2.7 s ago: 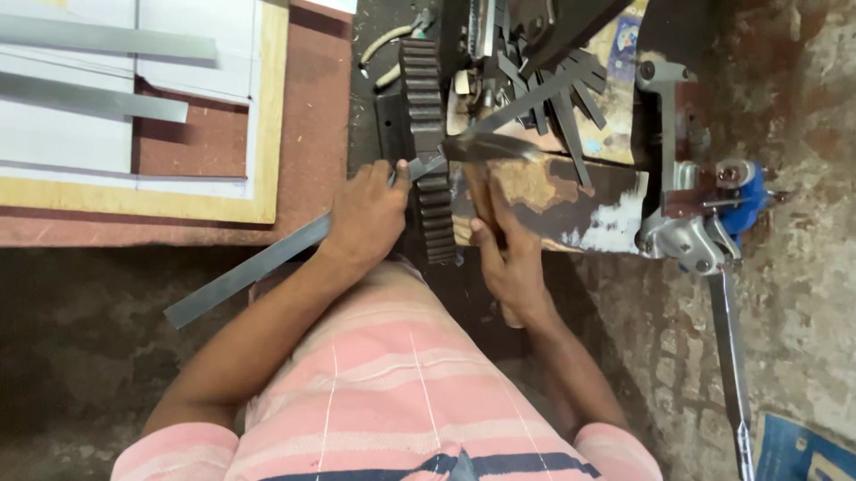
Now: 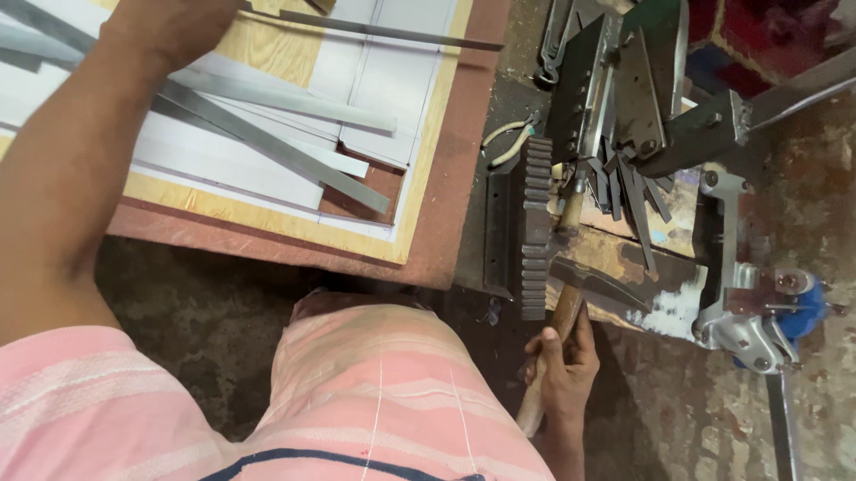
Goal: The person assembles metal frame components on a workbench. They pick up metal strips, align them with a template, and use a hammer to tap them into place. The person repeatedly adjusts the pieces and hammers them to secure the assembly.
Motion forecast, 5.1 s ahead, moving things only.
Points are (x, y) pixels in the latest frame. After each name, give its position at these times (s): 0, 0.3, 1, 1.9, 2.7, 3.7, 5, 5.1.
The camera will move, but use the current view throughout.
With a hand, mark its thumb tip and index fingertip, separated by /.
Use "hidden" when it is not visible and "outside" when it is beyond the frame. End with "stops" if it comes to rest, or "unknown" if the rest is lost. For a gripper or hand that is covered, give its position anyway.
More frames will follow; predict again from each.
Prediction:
wooden-handled hammer: (564, 321) (566, 316) (575, 297) (540, 279) (545, 266) (560, 334) hidden hidden
long steel strip: (227, 124) (227, 124) (227, 124) (227, 124) (227, 124) (227, 124) outside (7, 45)
long steel strip: hidden (305, 43) (404, 269) (495, 248) (499, 255) (273, 332) outside outside
long steel strip: (254, 94) (254, 94) (254, 94) (254, 94) (254, 94) (254, 94) outside outside
long steel strip: (267, 134) (267, 134) (267, 134) (267, 134) (267, 134) (267, 134) outside outside
right hand: (547, 328)/(574, 297) (552, 319)/(579, 286) (567, 313)/(593, 280) (553, 306)/(571, 265) (557, 298)/(573, 256) (454, 316)/(455, 304) (90, 113)/(94, 71) (114, 111)/(116, 72)

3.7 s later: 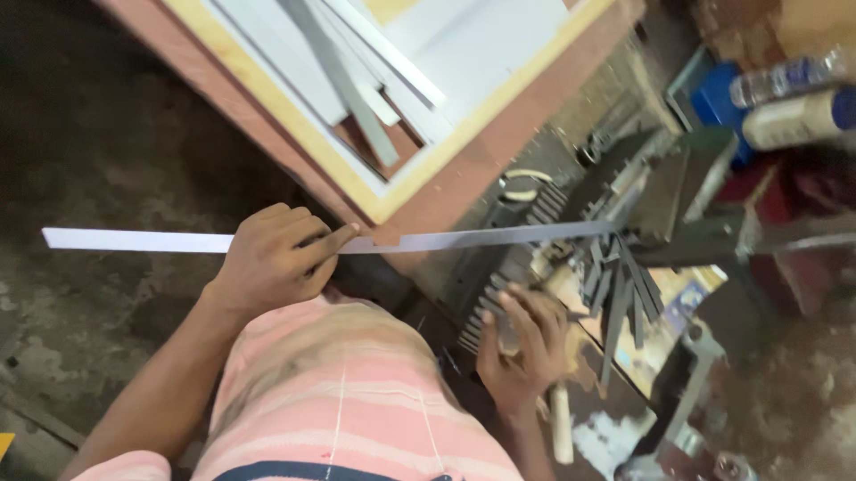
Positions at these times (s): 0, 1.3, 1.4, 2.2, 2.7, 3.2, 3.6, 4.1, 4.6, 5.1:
wooden-handled hammer: (555, 381) hidden hidden (557, 325) stops
long steel strip: (337, 73) outside outside outside outside outside stops
long steel strip: (341, 243) outside outside outside outside outside stops
long steel strip: (381, 47) outside outside outside outside outside stops
long steel strip: (354, 67) outside outside outside outside outside stops
left hand: (331, 251)/(357, 228) outside outside outside outside outside outside outside outside outside
right hand: (495, 307)/(508, 294) (290, 8)/outside (305, 17)/outside outside outside outside outside outside outside outside

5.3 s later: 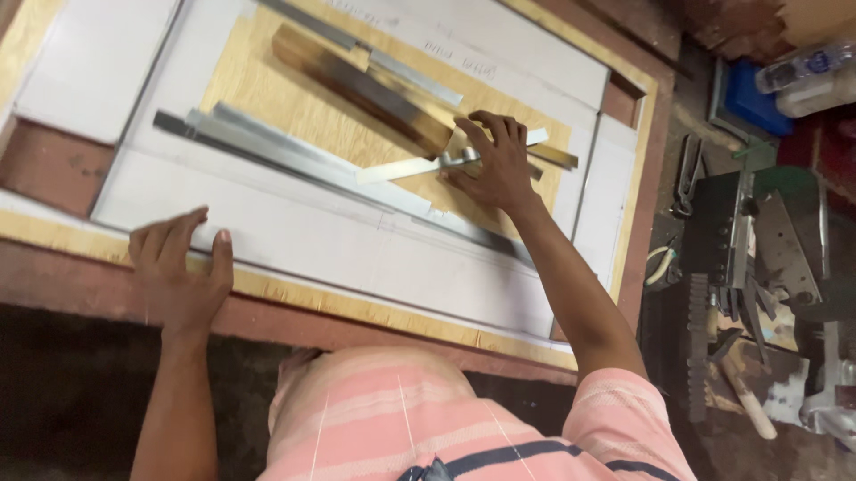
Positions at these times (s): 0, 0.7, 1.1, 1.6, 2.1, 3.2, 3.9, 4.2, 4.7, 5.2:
wooden block: (364, 91) (346, 73) (359, 84) (359, 84) (359, 84) (359, 84) (359, 84) (359, 84) (332, 74) (501, 227)
long steel strip: (384, 192) (384, 192) (384, 192) (384, 192) (384, 192) (403, 198) (421, 204) (384, 207) (318, 6) (378, 13)
short notched steel strip: (452, 158) (444, 158) (446, 156) (432, 137) (419, 93) (424, 133) stops
left hand: (218, 231)/(203, 217) (215, 232)/(200, 216) (214, 229)/(203, 218) (215, 229)/(203, 213) (219, 230)/(202, 210) (234, 221)/(220, 200) (322, 238)/(320, 210) (336, 198)/(356, 190) (262, 1)/(271, 3) outside
right hand: (444, 173)/(456, 120) (411, 127)/(420, 93) (500, 164)/(499, 133) (491, 159)/(498, 150) (430, 98)/(432, 84) (458, 237)/(464, 222) (470, 230)/(483, 220) (448, 220)/(457, 201) (358, 122)/(380, 98) (482, 293)/(496, 265)

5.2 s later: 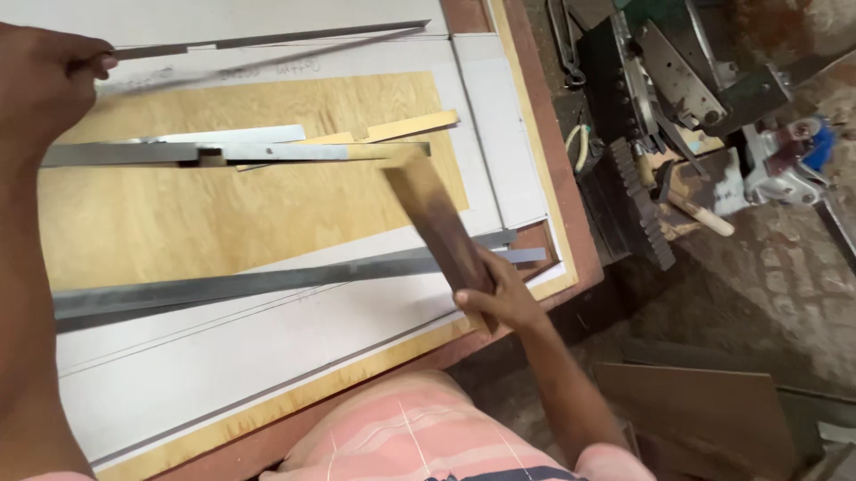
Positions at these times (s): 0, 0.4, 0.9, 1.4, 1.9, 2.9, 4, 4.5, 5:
wooden block: (441, 238) (503, 247) (515, 231) (502, 150) (469, 90) (395, 98) (459, 79) (441, 92) (380, 68)
long steel strip: (174, 49) (210, 47) (197, 63) (194, 58) (197, 43) (203, 33) (220, 34) (221, 38) (221, 41)
left hand: (103, 58)/(106, 60) (134, 63)/(155, 54) (135, 84)/(158, 78) (132, 88)/(149, 88) (126, 69)/(149, 67) (148, 42)/(160, 36) (118, 55)/(137, 47) unknown
right hand: (457, 298)/(455, 254) (485, 303)/(484, 267) (500, 290)/(486, 243) (478, 177)/(501, 151) (457, 122)/(483, 80) (408, 138)/(426, 87) (454, 111)/(475, 71) (444, 119)/(460, 76) (394, 124)/(409, 71)

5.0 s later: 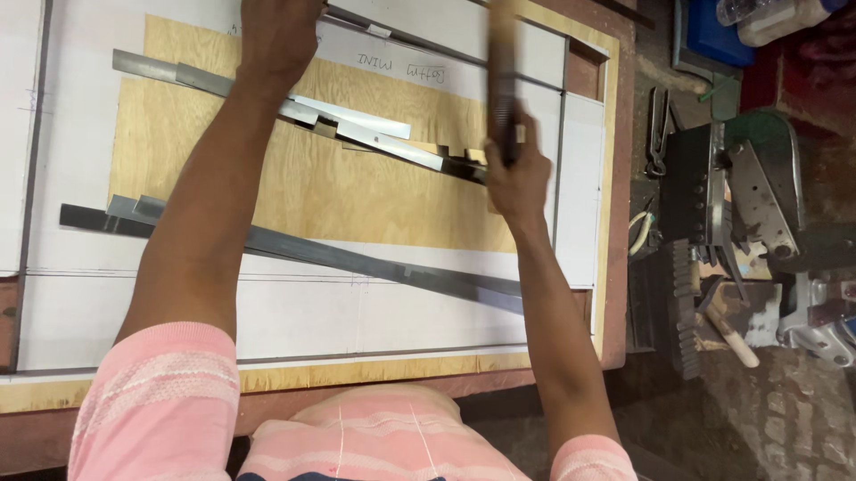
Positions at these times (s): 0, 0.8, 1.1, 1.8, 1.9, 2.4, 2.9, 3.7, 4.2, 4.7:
wooden block: (502, 94) (435, 106) (438, 110) (372, 35) (359, 48) (362, 73) (417, 30) hidden hidden outside
long steel strip: (354, 20) (352, 19) (333, 13) stops
left hand: (312, 2)/(313, 5) (314, 16)/(318, 7) (127, 16)/outside (120, 33)/outside (128, 37)/outside (127, 31)/outside (109, 29)/outside outside outside (70, 6)/outside
right hand: (487, 146)/(517, 105) (438, 143)/(452, 94) (438, 138)/(454, 91) (359, 100)/(395, 49) (342, 95)/(355, 44) (361, 119)/(379, 60) (409, 100)/(433, 54) unknown

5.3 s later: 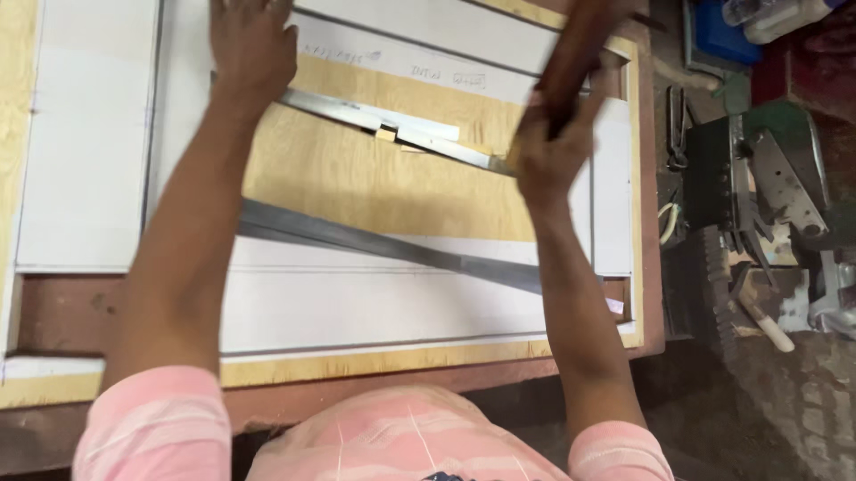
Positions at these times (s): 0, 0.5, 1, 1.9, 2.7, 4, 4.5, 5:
wooden block: (568, 67) (632, 48) outside (678, 353) (616, 344) (626, 331) (619, 321) (623, 314)
grey notched steel strip: (341, 111) (341, 111) (341, 111) (340, 122) (357, 161) stops
left hand: (276, 38)/(280, 15) (284, 21)/(298, 20) (305, 23)/(308, 6) (422, 167)/(411, 137) (394, 371)/(388, 352) (379, 256)/(371, 246) (379, 266)/(372, 256) (384, 290)/(383, 265)
right hand: (535, 107)/(586, 70) (589, 61)/(612, 44) outside (696, 347)/(695, 330) (605, 338)/(604, 323) (614, 320)/(618, 308) (601, 312)/(607, 299) (601, 303)/(610, 289)

